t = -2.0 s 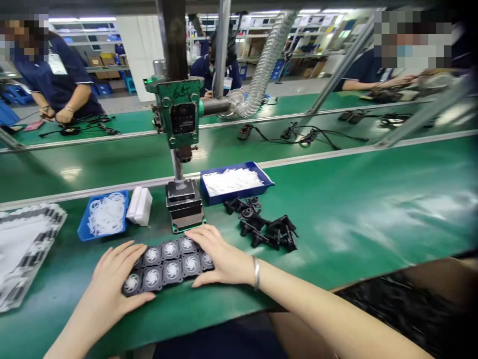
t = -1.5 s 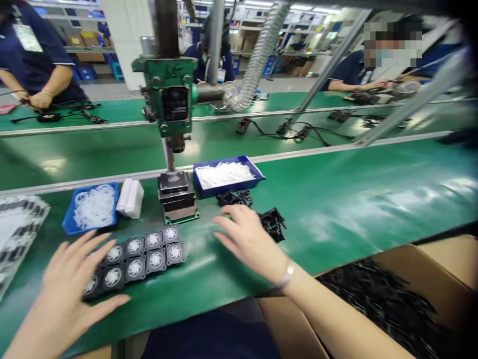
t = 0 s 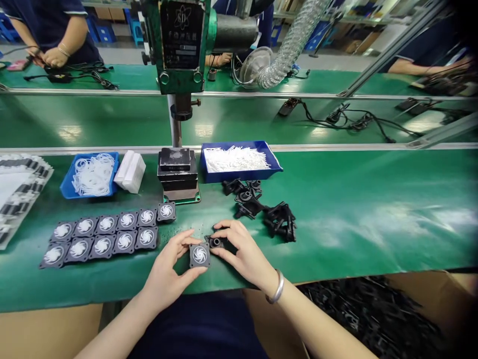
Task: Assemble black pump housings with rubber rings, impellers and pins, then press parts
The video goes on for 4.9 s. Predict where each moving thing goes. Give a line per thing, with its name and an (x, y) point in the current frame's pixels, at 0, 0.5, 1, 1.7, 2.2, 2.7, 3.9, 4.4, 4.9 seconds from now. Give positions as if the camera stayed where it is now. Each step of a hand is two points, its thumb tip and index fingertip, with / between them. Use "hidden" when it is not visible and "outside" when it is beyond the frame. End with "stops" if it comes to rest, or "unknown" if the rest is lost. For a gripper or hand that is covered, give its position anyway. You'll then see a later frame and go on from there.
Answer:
black pump housing with white impeller: (199, 255) (194, 258) (194, 257) (170, 159) (174, 148) (173, 148) (358, 181) (364, 181) (364, 181)
black pump housing with white impeller: (166, 211) (166, 211) (166, 211) (166, 211) (166, 211) (166, 211) (171, 213) (197, 247) (200, 255)
black pump cover with spouts: (217, 241) (202, 257) (202, 255) (172, 148) (177, 139) (176, 138) (368, 174) (376, 176) (376, 176)
black pump cover with spouts: hidden hidden hidden hidden hidden hidden hidden (236, 214) (227, 233)
left hand: (202, 266)/(193, 232) (200, 265)/(195, 232) (200, 266)/(196, 234) (176, 160)/(166, 143) (184, 146)/(174, 134) (185, 147)/(173, 134) (174, 219)/(179, 210) (202, 256)/(200, 234) (202, 262)/(199, 235)
right hand: (214, 247)/(212, 238) (196, 266)/(198, 257) (194, 265)/(196, 255) unknown

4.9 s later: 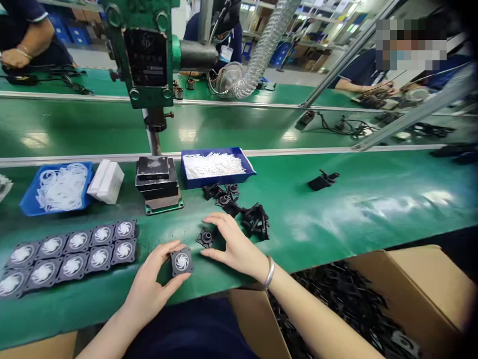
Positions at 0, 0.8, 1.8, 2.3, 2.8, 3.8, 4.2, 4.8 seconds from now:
black pump housing with white impeller: (181, 262) (176, 264) (180, 260) (151, 156) (153, 158) (298, 184) (325, 177) (355, 183)
black pump cover with spouts: (206, 238) (185, 264) (185, 253) (156, 147) (158, 150) (300, 180) (330, 174) (362, 178)
left hand: (183, 270)/(179, 243) (183, 270)/(176, 240) (178, 267)/(174, 239) (159, 158)/(149, 143) (161, 159)/(151, 144) (217, 247)/(224, 231) unknown
right hand: (203, 251)/(203, 222) (179, 268)/(177, 259) (180, 262)/(177, 235) unknown

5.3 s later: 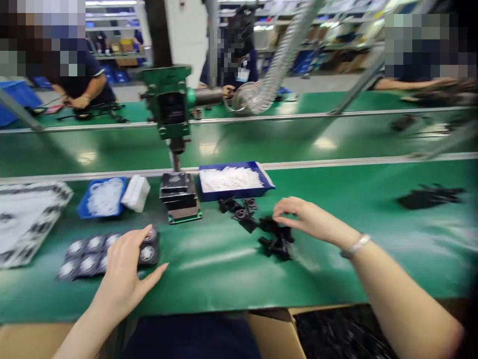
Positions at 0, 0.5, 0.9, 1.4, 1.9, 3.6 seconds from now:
black pump housing with white impeller: (147, 254) (148, 258) (187, 274) (197, 273) (193, 277) (181, 179)
black pump cover with spouts: (273, 227) (207, 261) (205, 266) (219, 250) (193, 269) (183, 172)
left hand: (161, 260)/(151, 230) (150, 262)/(153, 242) (187, 283)/(186, 254) (196, 279)/(189, 250) (194, 277)/(189, 250) (182, 174)/(174, 163)
right hand: (270, 218)/(274, 223) (220, 264)/(214, 263) (220, 272)/(213, 249) (212, 257)/(214, 251) (186, 275)/(186, 264) unknown

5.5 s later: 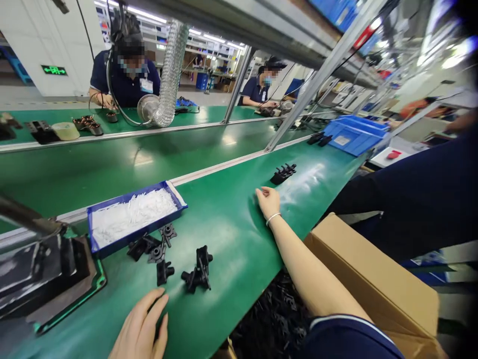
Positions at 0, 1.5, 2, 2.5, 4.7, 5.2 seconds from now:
black pump housing with white impeller: hidden outside outside outside (102, 313) (266, 186)
black pump cover with spouts: hidden outside hidden hidden outside (269, 181)
left hand: (160, 320)/(167, 294) outside outside outside (108, 314)/(105, 287) unknown
right hand: (253, 188)/(256, 186) outside outside outside (120, 290)/(130, 249) (268, 178)/(273, 176)

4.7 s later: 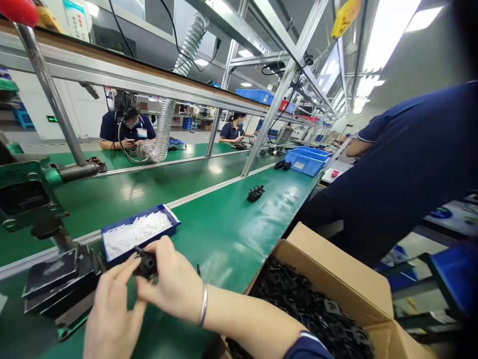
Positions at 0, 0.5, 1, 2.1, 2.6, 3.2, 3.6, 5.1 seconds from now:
black pump housing with white impeller: (143, 266) (248, 206) (255, 201) hidden (255, 200) stops
black pump cover with spouts: (149, 263) (248, 201) (255, 196) hidden (255, 195) stops
black pump cover with spouts: (201, 285) (201, 285) (201, 285) (173, 317) (135, 353) outside outside (20, 267)
right hand: (142, 274)/(149, 245) (246, 197)/(250, 196) (242, 202)/(245, 201) (173, 337)/(170, 330) outside/(139, 329) outside outside unknown

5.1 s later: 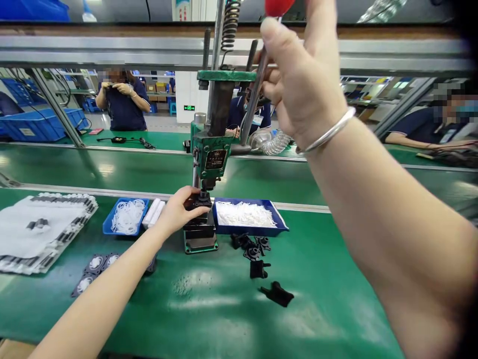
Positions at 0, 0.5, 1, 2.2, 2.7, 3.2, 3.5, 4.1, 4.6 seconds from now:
black pump housing with white impeller: (198, 204) (198, 205) (197, 204) (389, 259) outside (455, 270) stops
black pump housing with white impeller: (150, 263) (150, 263) (150, 263) hidden hidden hidden hidden (200, 290) (205, 303)
black pump cover with spouts: (202, 198) (203, 198) (206, 200) (405, 252) outside (467, 250) hidden hidden hidden
black pump cover with spouts: (278, 294) (278, 294) (278, 294) (278, 294) (278, 294) (278, 294) (280, 300) (237, 303) (218, 304)

